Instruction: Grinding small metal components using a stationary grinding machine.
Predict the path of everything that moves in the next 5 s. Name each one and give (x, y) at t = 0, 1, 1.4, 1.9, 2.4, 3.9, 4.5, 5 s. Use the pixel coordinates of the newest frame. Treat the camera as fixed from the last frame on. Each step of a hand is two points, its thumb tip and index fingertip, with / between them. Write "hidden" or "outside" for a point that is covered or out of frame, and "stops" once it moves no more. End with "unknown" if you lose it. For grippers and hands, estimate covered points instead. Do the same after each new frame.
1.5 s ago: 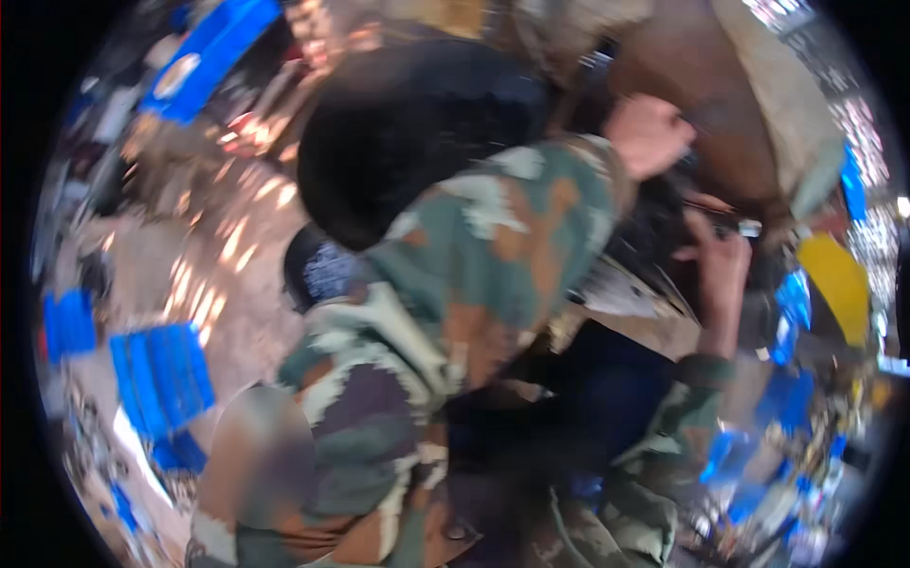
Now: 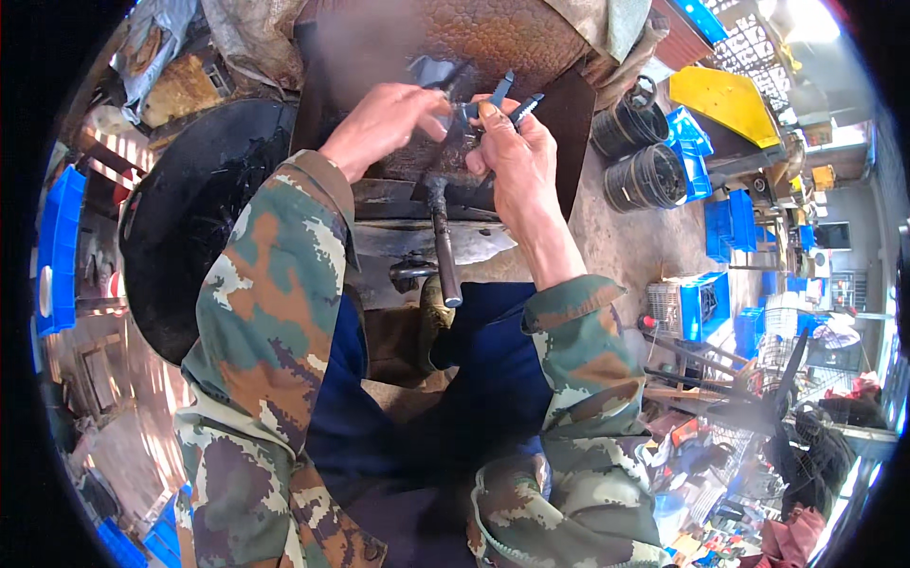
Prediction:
metal grinding jig with rod handle: (437, 196) (437, 196) (437, 196) (437, 196) (430, 190) (510, 90) (438, 94) (438, 95)
few thin dark metal blades: (503, 114) (531, 148) (518, 155) (526, 222) (476, 237) hidden hidden hidden
thin dark metal blade: (458, 121) (415, 122) (413, 128) (414, 121) hidden hidden hidden hidden
left hand: (439, 96)/(443, 115) (389, 132)/(406, 125) (392, 126)/(402, 118) (387, 110)/(386, 110) (412, 99)/(397, 108) (410, 56)/(413, 59) (204, 237)/(208, 238) (241, 256)/(238, 256)
right hand: (487, 106)/(476, 102) (556, 122)/(520, 107) (546, 130)/(511, 122) (527, 170)/(507, 175) (464, 258)/(446, 234) (527, 28)/(528, 13) (480, 12)/(487, 11) (479, 12)/(487, 11)

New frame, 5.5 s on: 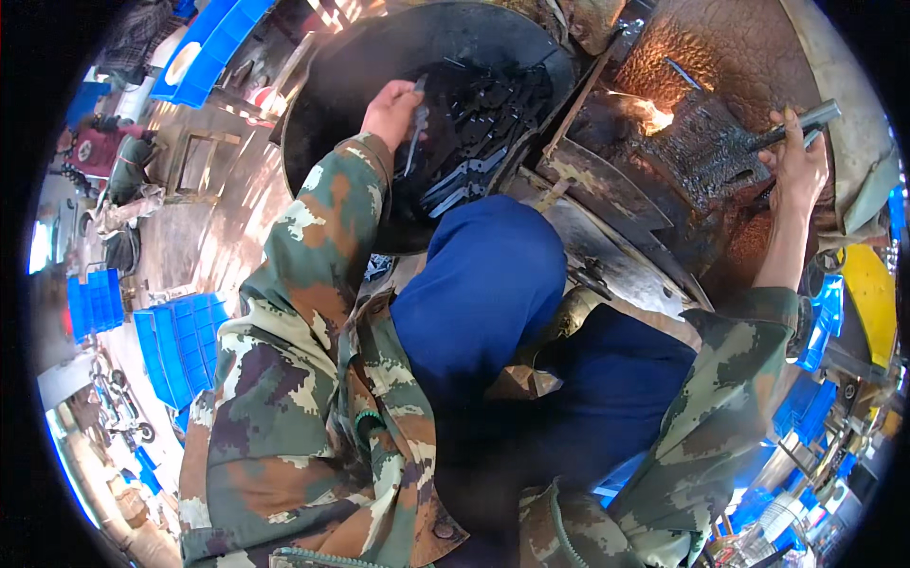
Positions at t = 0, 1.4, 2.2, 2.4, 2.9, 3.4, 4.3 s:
metal grinding jig with rod handle: (719, 149) (715, 145) (706, 147) (722, 161) (729, 167) (739, 155) (748, 155)
small bunch of dark metal blades: (417, 125) hidden (608, 57) (739, 72) (725, 115) (723, 95) (759, 132)
left hand: (421, 95)/(420, 95) (467, 108)/(463, 87) (617, 37)/(632, 64) (763, 108)/(744, 100) (738, 140)/(717, 120) (735, 110)/(736, 120) (738, 140)/(730, 130)

